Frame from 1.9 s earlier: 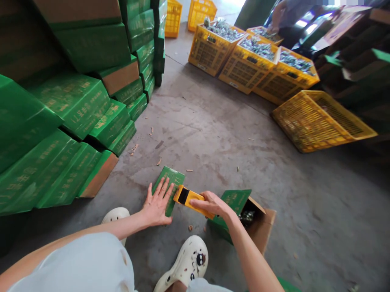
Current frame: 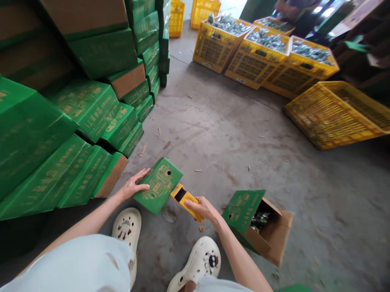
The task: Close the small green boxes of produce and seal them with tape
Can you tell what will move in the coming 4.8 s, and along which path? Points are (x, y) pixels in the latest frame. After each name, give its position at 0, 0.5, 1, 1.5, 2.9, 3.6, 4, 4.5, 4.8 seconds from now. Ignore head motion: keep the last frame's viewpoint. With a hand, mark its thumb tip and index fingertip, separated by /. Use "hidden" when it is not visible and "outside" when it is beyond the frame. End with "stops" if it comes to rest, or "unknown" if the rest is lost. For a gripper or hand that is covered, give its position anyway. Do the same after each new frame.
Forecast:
small green produce box with one brown band: (158, 186) (153, 179) (168, 195) (169, 195) (153, 182) stops
yellow and black tape dispenser: (186, 202) (179, 197) (182, 198) hidden (184, 199) (181, 195) (181, 194) (189, 192) (195, 193)
left hand: (148, 185)/(149, 169) (157, 196)/(160, 169) (162, 201)/(161, 176) (162, 199)/(162, 177) (155, 191)/(153, 165) (158, 193)/(157, 166) (156, 184)/(149, 162) unknown
right hand: (184, 203)/(191, 209) (178, 196)/(185, 204) (178, 197)/(190, 204) unknown

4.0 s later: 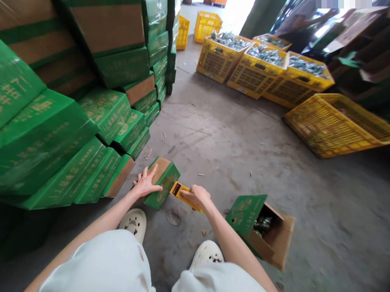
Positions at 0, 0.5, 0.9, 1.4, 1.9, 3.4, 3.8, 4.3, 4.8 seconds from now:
small green produce box with one brown band: (158, 182) (158, 183) (158, 184) (148, 111) hidden hidden hidden hidden hidden
small green produce box with brown stripes: (260, 228) (260, 228) (260, 228) (260, 228) (260, 228) (260, 228) (263, 239) (178, 202) (176, 202)
yellow and black tape dispenser: (186, 196) (193, 195) (200, 196) (208, 182) (204, 155) outside outside (222, 217) (208, 212)
right hand: (180, 192)/(189, 196) (193, 191)/(198, 200) (197, 189)/(200, 201) (204, 179)/(211, 192) (192, 140)/(215, 164) outside/(344, 283) outside (217, 220)/(220, 226) (206, 209)/(208, 208)

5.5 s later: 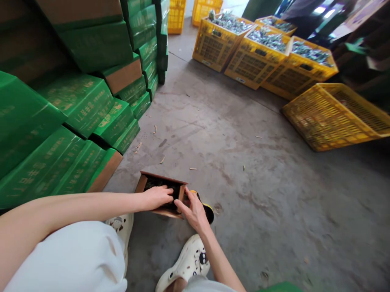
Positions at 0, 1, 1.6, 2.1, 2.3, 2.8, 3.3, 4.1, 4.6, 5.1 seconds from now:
yellow and black tape dispenser: (204, 208) (204, 208) (204, 208) (204, 208) (204, 208) (204, 208) (204, 208) (194, 186) (158, 190) (159, 189)
left hand: (167, 203)/(169, 205) (156, 184)/(149, 174) (149, 188)/(145, 169) (147, 190)/(148, 173) (149, 188)/(150, 170) (154, 205)/(156, 176) (153, 203)/(158, 180) (153, 203)/(158, 179) (149, 196)/(153, 176) (142, 181)/(148, 183)
right hand: (177, 199)/(182, 186) (167, 210)/(171, 189) (171, 191)/(182, 184) (169, 200)/(170, 190) (171, 201)/(170, 187) (163, 208)/(171, 184) (179, 197)/(186, 184) (191, 187)/(198, 195) (155, 186)/(169, 191) (157, 188)/(168, 191)

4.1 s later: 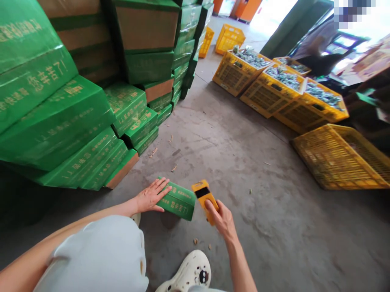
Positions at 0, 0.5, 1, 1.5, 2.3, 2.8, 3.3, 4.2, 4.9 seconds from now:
yellow and black tape dispenser: (206, 201) (173, 198) (174, 198) (170, 194) (174, 196) (174, 197) (172, 197) (188, 206) (201, 215)
left hand: (162, 211)/(171, 188) (161, 203)/(167, 184) (161, 187)/(163, 190) (156, 182)/(155, 186) (144, 179)/(142, 183) (151, 184)/(149, 177) (150, 184)/(152, 174) (160, 211)/(166, 181) (169, 214)/(178, 188)
right hand: (204, 202)/(208, 211) (172, 195)/(182, 202) (173, 196)/(182, 202) (167, 191)/(180, 197) (172, 192)/(183, 200) (172, 193)/(183, 199) (171, 191)/(182, 198) (185, 202)/(196, 207) (196, 210)/(207, 216)

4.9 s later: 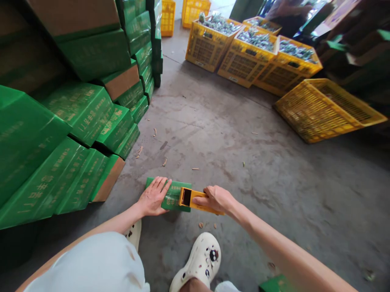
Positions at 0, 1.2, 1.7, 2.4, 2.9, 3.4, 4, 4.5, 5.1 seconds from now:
small green produce box with brown stripes: (169, 195) (168, 197) (169, 196) (167, 192) (168, 191) (168, 191) (168, 191) (168, 191) (172, 188)
yellow and black tape dispenser: (199, 200) (226, 207) (203, 198) (209, 189) (189, 199) (203, 205) (196, 202) stops
left hand: (168, 208)/(172, 181) (178, 210)/(183, 184) (177, 213)/(185, 185) (169, 185)/(165, 175) (173, 188)/(170, 192) (154, 177)/(152, 180) (155, 173)/(152, 177) unknown
right hand: (193, 197)/(206, 200) (220, 206)/(231, 208) (197, 200)/(202, 194) (207, 187)/(216, 194) (187, 198)/(199, 202) (202, 205)/(213, 210) (194, 202)/(206, 207) (192, 201)/(203, 207) (192, 200)/(202, 205)

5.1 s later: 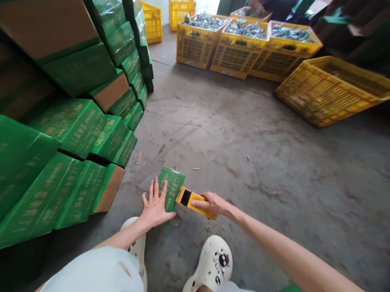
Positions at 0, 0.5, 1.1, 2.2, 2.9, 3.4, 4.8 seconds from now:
small green produce box with brown stripes: (168, 191) (160, 191) (149, 187) (165, 195) (152, 189) hidden (164, 202)
yellow and black tape dispenser: (196, 203) (196, 205) (188, 199) (199, 207) (172, 189) (196, 200) (188, 204)
left hand: (173, 210)/(165, 179) (157, 200)/(152, 174) (141, 188)/(140, 172) (172, 205)/(159, 178) (147, 197)/(140, 173) unknown
right hand: (191, 202)/(203, 206) (194, 205)/(206, 209) (185, 199)/(196, 203) (194, 203)/(207, 211) (168, 189)/(182, 193) (192, 198)/(204, 203) (183, 202)/(196, 209)

